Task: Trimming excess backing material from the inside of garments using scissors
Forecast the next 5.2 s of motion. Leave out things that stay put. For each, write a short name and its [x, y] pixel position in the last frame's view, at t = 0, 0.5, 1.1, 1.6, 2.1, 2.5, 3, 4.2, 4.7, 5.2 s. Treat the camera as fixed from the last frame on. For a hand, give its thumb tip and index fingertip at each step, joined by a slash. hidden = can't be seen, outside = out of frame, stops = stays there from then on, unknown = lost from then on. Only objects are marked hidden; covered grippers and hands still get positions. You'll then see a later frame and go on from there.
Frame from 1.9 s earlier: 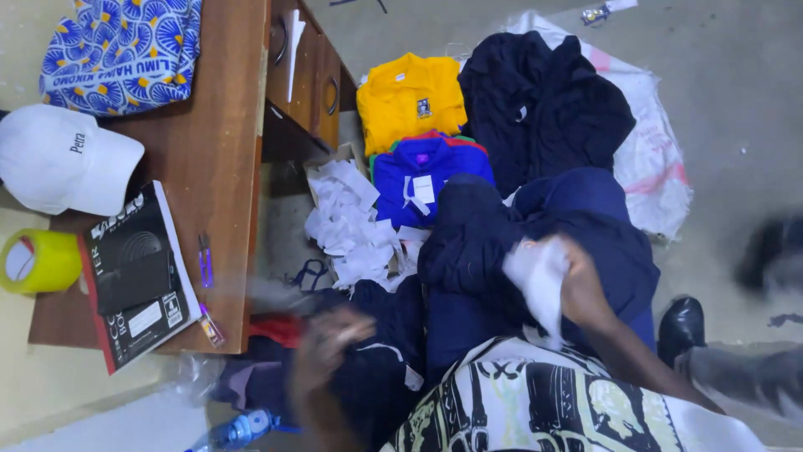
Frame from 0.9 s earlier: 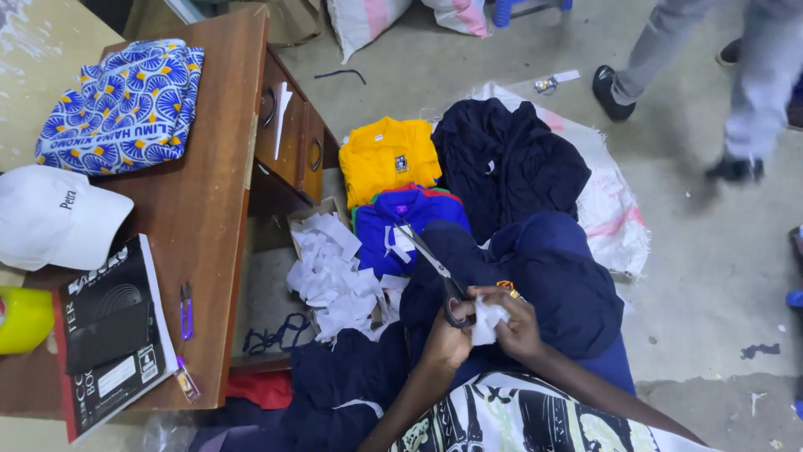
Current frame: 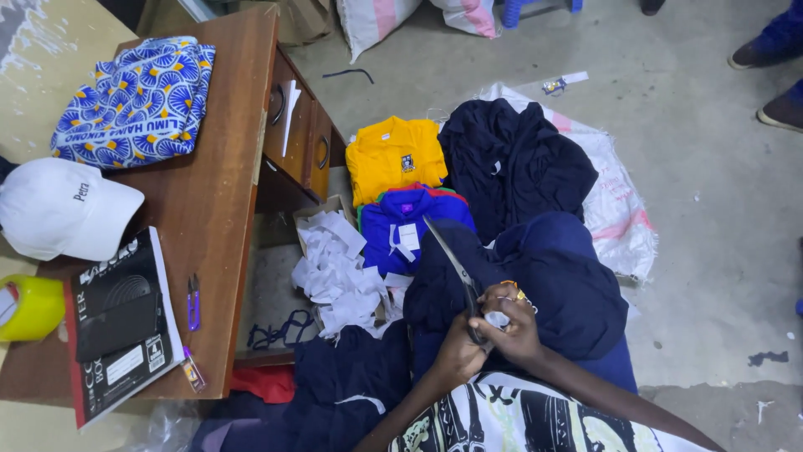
large black-handled scissors: [467, 284] [465, 280] [448, 282] [447, 281] [356, 275] [331, 288] [338, 272] [426, 260] [441, 266] [450, 266]
white backing scrap: [497, 320] [526, 315] [503, 315] [488, 328] [383, 276] hidden hidden hidden hidden hidden
navy shirt with HERO logo: [521, 289] [521, 289] [521, 289] [521, 289] [521, 289] [499, 304] [504, 306] [489, 303] [512, 257] [500, 268]
left hand: [495, 333]/[499, 324] [498, 322]/[495, 313] [487, 324]/[490, 309] [486, 325]/[474, 312] [378, 282]/[367, 283] [338, 305]/[330, 307] [357, 284]/[351, 287] [467, 295]/[448, 285] [485, 306]/[467, 288] [485, 313]/[474, 296]
right hand: [471, 325]/[487, 318] [524, 280]/[513, 285] [504, 287]/[504, 264] [487, 303]/[476, 284] [500, 282]/[504, 246] [544, 283]/[551, 268] [564, 290]/[571, 292] [503, 329]/[485, 322] [491, 293]/[479, 278] [512, 290]/[495, 268]

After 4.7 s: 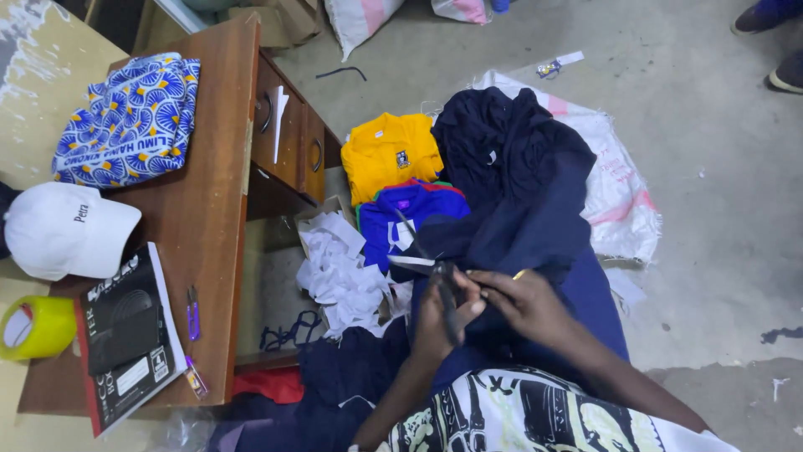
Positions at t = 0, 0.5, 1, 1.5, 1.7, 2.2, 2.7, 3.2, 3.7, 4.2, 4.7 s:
large black-handled scissors: [438, 270] [451, 268] [486, 286] [475, 283] [417, 264] [400, 273] [453, 276] [450, 254] [457, 250] [461, 331] [447, 361]
navy shirt with HERO logo: [508, 257] [500, 268] [499, 275] [500, 274] [498, 277] [491, 284] [488, 274] [493, 269] [480, 261] stops
white backing sheet: hidden hidden [540, 344] [542, 335] [496, 325] [468, 286] [522, 280] [518, 288] [521, 280] [547, 271] [542, 274]
left hand: [484, 308]/[465, 290] [488, 314]/[477, 297] [499, 357]/[511, 333] [498, 341]/[491, 328] [458, 306]/[445, 291] [451, 304]/[439, 293] [472, 296]/[461, 289] [477, 296]/[467, 277] [487, 288]/[486, 281] [457, 368]/[454, 358] [443, 392]/[440, 390]
right hand: [490, 294]/[477, 279] [512, 290]/[493, 268] [510, 312]/[496, 301] [514, 312]/[506, 306] [519, 317]/[514, 311] [505, 294]/[497, 279] [572, 247]/[561, 241] [559, 248]/[571, 217] [489, 315]/[496, 307] [549, 273]/[546, 274] [545, 283]/[539, 271]

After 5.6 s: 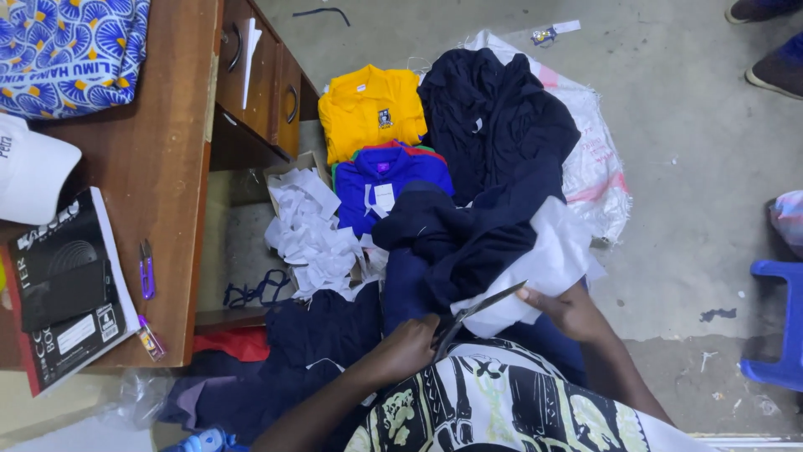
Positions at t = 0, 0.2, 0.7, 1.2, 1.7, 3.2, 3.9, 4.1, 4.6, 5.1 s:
large black-handled scissors: [462, 316] [463, 311] [465, 308] [463, 299] [470, 290] [446, 304] [460, 304] [462, 303] [460, 310] [457, 302]
navy shirt with HERO logo: [474, 236] [473, 232] [472, 231] [458, 232] [455, 233] [473, 235] [466, 230] [466, 229] [467, 229] [473, 228]
white backing sheet: [537, 266] [533, 267] [536, 268] [517, 263] [509, 266] [560, 270] [531, 263] [530, 262] [518, 276] [540, 296]
left hand: [430, 345]/[433, 342] [430, 343]/[435, 339] [445, 341]/[442, 339] [449, 339]/[441, 327] [456, 331]/[447, 317] [406, 330]/[408, 316] [422, 348]/[420, 335] [415, 347]/[418, 336] [429, 344]/[428, 337] [417, 326]/[415, 320]
right hand: [526, 295]/[523, 280] [521, 301]/[517, 283] [526, 298]/[525, 276] [499, 304]/[496, 282] [489, 304]/[492, 297] [560, 272]/[556, 272] [515, 290]/[514, 283] [514, 290]/[517, 286] [495, 307]/[498, 306] [537, 301]/[533, 281]

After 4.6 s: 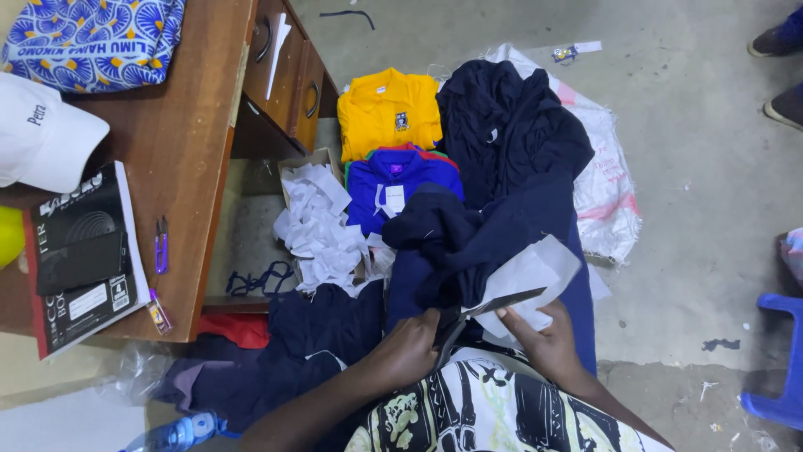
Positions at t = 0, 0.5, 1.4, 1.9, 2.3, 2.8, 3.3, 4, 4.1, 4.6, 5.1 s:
large black-handled scissors: [467, 314] [464, 306] [458, 316] [458, 320] [458, 324] [465, 319] [460, 303] [445, 311] [448, 324] [448, 330] [454, 336]
navy shirt with HERO logo: [479, 235] [483, 235] [481, 237] [484, 239] [485, 238] [484, 243] [476, 235] [475, 248] [476, 255] [493, 253] [495, 251]
white backing sheet: [527, 284] [546, 307] [555, 271] [554, 294] [553, 300] [544, 316] [520, 308] [531, 328] [529, 345] [561, 339] [562, 343]
left hand: [434, 346]/[433, 339] [422, 328]/[421, 322] [425, 358]/[421, 351] [423, 358]/[421, 354] [423, 360]/[422, 355] [441, 345]/[436, 345] [440, 342]/[433, 335] [396, 303]/[398, 286] [396, 311]/[398, 296] [405, 350]/[409, 342] [408, 355]/[412, 353]
right hand: [503, 313]/[505, 312] [543, 311]/[540, 292] [550, 309]/[546, 292] [534, 333]/[533, 328] [534, 353]/[525, 345] [531, 351]/[519, 341] [518, 348]/[506, 343] [514, 317]/[499, 322] [515, 315]/[499, 321] [549, 318]/[552, 321] [547, 328]/[536, 324]

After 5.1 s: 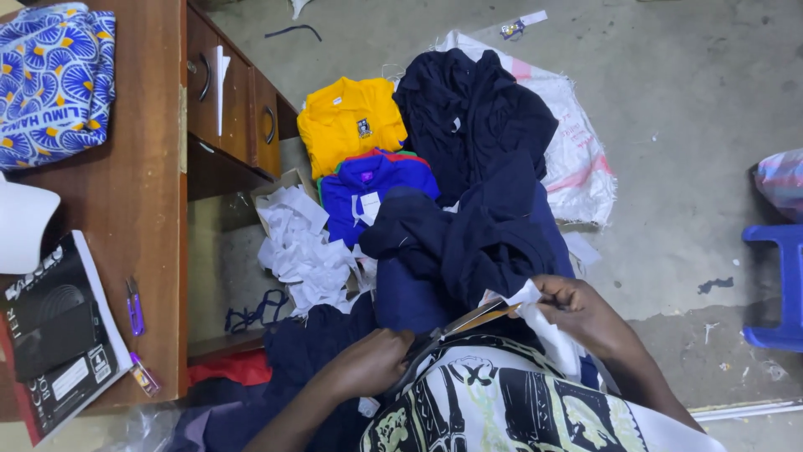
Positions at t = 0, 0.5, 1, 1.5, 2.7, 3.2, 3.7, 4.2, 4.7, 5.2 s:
large black-handled scissors: [439, 335] [440, 346] [443, 326] [446, 327] hidden [408, 289] [376, 259] [350, 265] [182, 276] [131, 225]
navy shirt with HERO logo: [467, 241] [466, 241] [458, 234] [455, 237] hidden [289, 371] stops
white backing sheet: [542, 324] [538, 330] [513, 330] [503, 339] [532, 308] [477, 282] [428, 282] [409, 286] hidden hidden
left hand: [396, 363]/[401, 360] [401, 370]/[400, 373] [408, 364]/[406, 350] [416, 360]/[414, 352] unknown
right hand: [526, 311]/[515, 309] [531, 324]/[510, 297] [505, 328]/[497, 319] [496, 328]/[490, 324] [511, 282]/[522, 293] [502, 245]/[487, 261] [424, 277]/[433, 277] [398, 266]/[412, 274] [327, 252]/[353, 248] [393, 270]/[390, 260]

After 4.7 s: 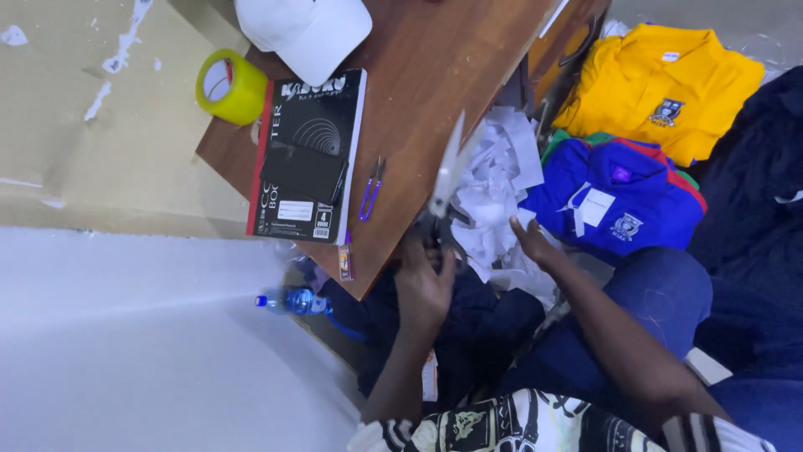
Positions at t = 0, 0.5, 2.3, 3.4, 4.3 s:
large black-handled scissors: [439, 207] [424, 113] [465, 138] stops
navy shirt with HERO logo: [759, 201] [759, 201] [784, 272] outside outside
purple thread snips: [371, 192] [371, 192] [470, 301] hidden hidden
left hand: [453, 250]/[431, 239] [433, 143]/[413, 144] [472, 284]/[480, 284] [599, 376]/[628, 383] [644, 385]/[628, 390]
right hand: [511, 216]/[530, 223] [571, 295]/[574, 282] [744, 271]/[740, 267] [710, 401]/[721, 378] outside

